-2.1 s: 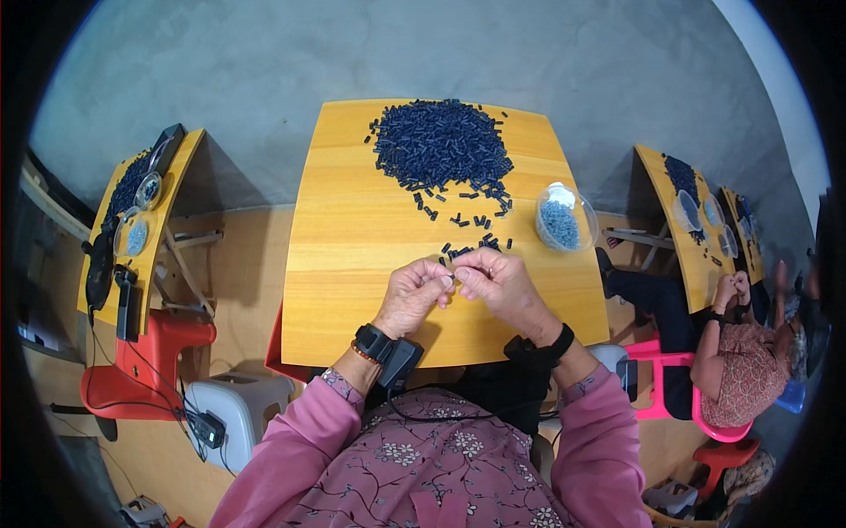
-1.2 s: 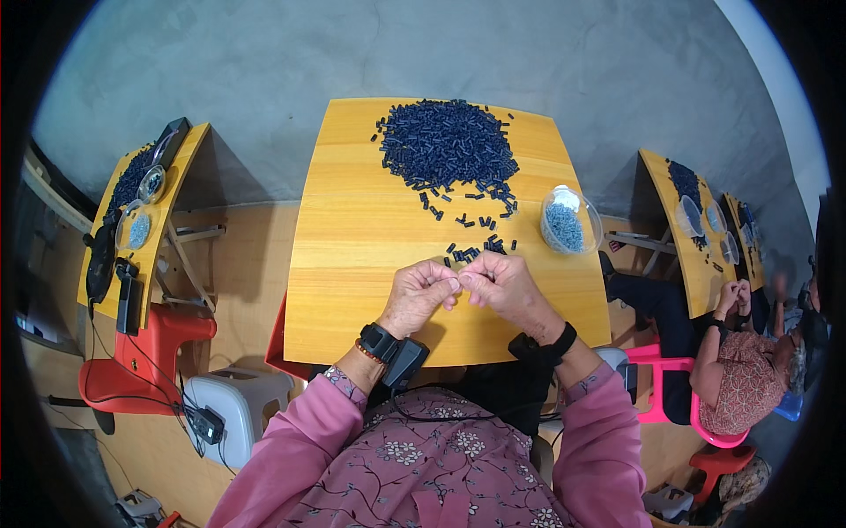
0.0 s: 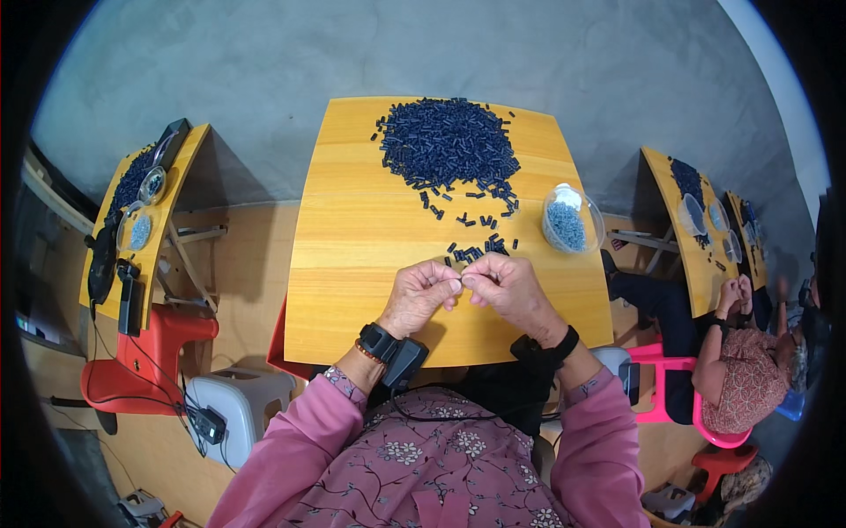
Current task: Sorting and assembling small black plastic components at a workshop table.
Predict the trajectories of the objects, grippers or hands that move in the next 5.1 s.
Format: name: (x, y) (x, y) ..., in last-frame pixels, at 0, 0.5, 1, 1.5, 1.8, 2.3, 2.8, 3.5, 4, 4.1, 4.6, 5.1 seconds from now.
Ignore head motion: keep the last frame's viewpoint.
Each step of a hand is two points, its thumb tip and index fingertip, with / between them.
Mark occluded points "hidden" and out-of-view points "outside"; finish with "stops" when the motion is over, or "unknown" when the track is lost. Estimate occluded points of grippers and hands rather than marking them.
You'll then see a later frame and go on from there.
small black plastic cap: (460, 277) (457, 274) (456, 275) (459, 279) (455, 280) (460, 278) (459, 282) (459, 286) (457, 281) (438, 274) hidden hidden
left hand: (455, 282)/(456, 281) (450, 278)/(451, 275) (448, 278)/(452, 274) (450, 280)/(455, 283) (450, 281)/(454, 285) (450, 279)/(456, 282) (453, 283)/(457, 287) (453, 286)/(458, 291) (453, 282)/(456, 284) (434, 279)/(437, 282) (245, 307)/(243, 313) (249, 302)/(244, 299)
right hand: (469, 278)/(467, 279) (457, 297)/(464, 267) (451, 287)/(456, 268) (455, 290)/(458, 265) (453, 292)/(455, 270) (457, 290)/(459, 266) (453, 296)/(458, 279) (453, 297)/(461, 286) (452, 294)/(462, 279) (455, 303)/(462, 280) (502, 294)/(502, 288) (522, 252)/(519, 245)

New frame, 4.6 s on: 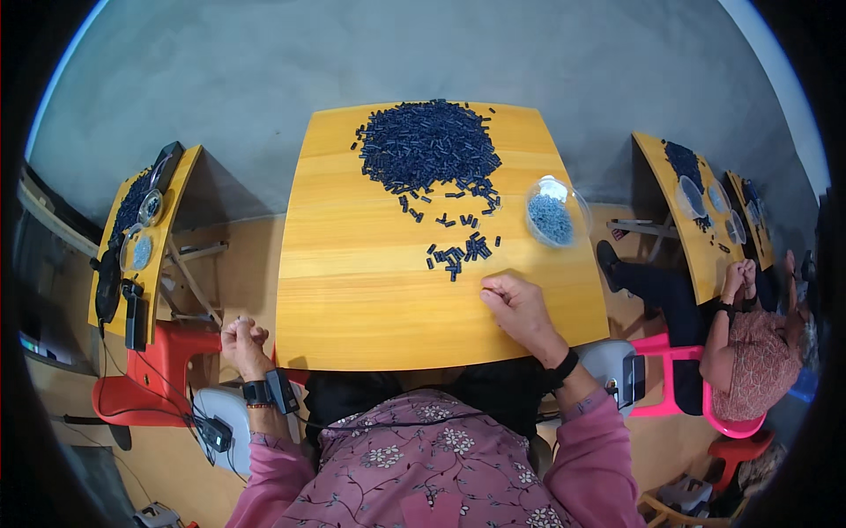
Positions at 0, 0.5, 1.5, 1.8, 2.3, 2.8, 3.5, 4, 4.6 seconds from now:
left hand: (242, 319)/(240, 325) (245, 314)/(241, 312) (420, 269)/(427, 262) (421, 267)/(425, 262) (425, 265)/(428, 257) (417, 260)/(420, 254) stops
right hand: (487, 293)/(487, 286) (504, 249)/(501, 242) (486, 225)/(487, 225) (491, 222)/(489, 219) (481, 225)/(484, 222) (482, 224)/(479, 220) (497, 220)/(489, 213) (492, 226)/(493, 227) (444, 272)/(445, 269)

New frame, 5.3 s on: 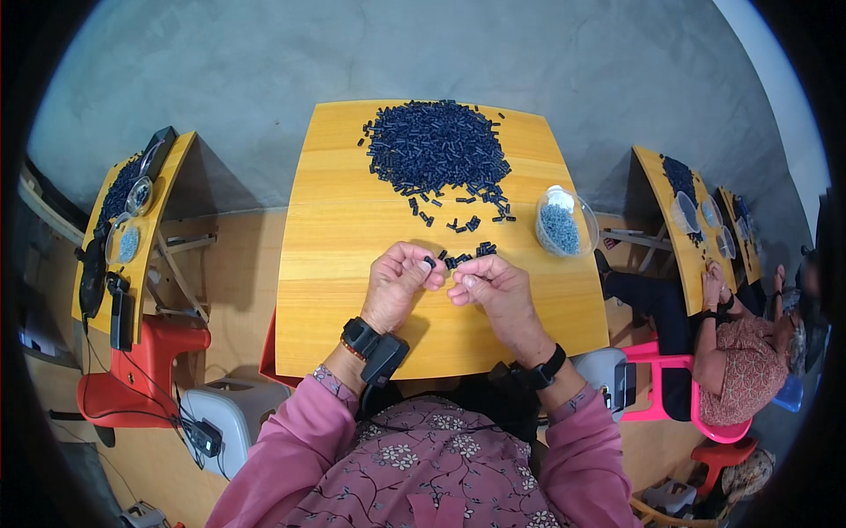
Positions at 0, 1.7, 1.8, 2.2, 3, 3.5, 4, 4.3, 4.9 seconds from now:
left hand: (426, 260)/(427, 256) (440, 270)/(440, 267) (439, 270)/(440, 267) (438, 268)/(438, 268) (433, 262)/(438, 257) (434, 262)/(437, 257) (435, 262)/(439, 258) stops
right hand: (468, 276)/(461, 270) (455, 270)/(449, 261) (454, 271)/(446, 263) (455, 274)/(447, 263) (461, 226)/(459, 222) (463, 230)/(464, 228) (468, 270)/(463, 262) (466, 270)/(459, 258) (459, 263)/(454, 252)

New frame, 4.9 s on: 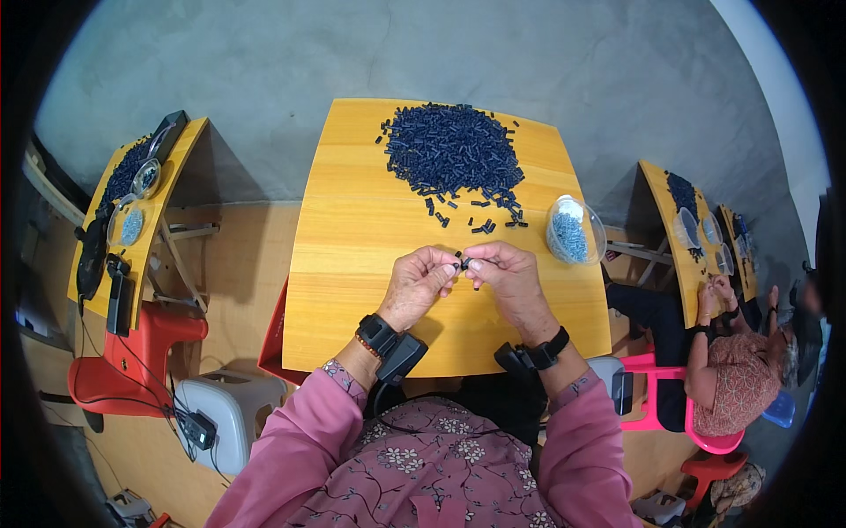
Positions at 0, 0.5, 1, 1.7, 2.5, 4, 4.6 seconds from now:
right hand: (472, 265)/(468, 253) (468, 261)/(463, 251) (466, 263)/(459, 254) (462, 270)/(455, 265) (461, 272)/(461, 269) (451, 281)/(458, 268) (449, 282)/(459, 270)

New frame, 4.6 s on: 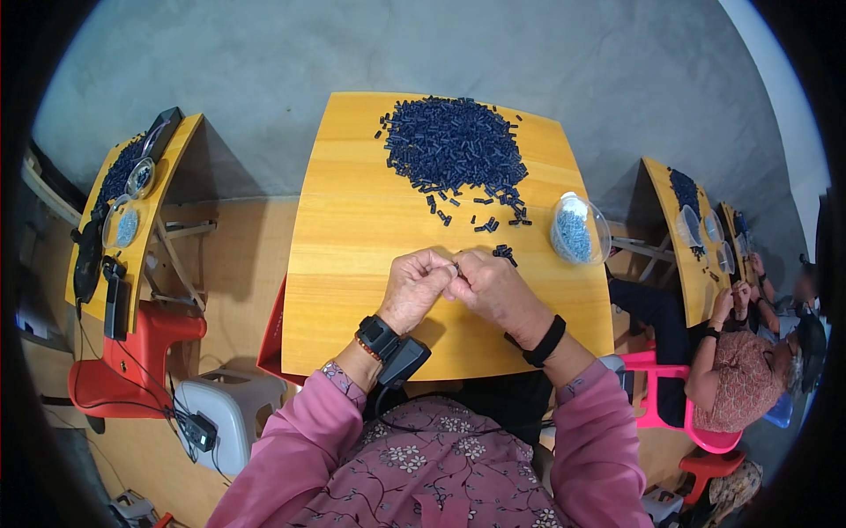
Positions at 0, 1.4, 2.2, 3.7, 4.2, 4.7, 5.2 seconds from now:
small black plastic cap: (457, 271) (240, 306) hidden hidden hidden hidden hidden
small black plastic cap: hidden (456, 254) (456, 254) (460, 266) (463, 267) (466, 271) (467, 273)
left hand: (451, 271)/(454, 275) (242, 306)/(239, 312) (363, 280)/(360, 270) (453, 263)/(464, 261) (454, 266)/(462, 262) (460, 268)/(464, 267) (461, 269)/(466, 267)
right hand: (452, 283)/(462, 270) (518, 285)/(518, 277) (521, 261)/(524, 260) (529, 240)/(522, 235) (485, 273)/(479, 269) stops

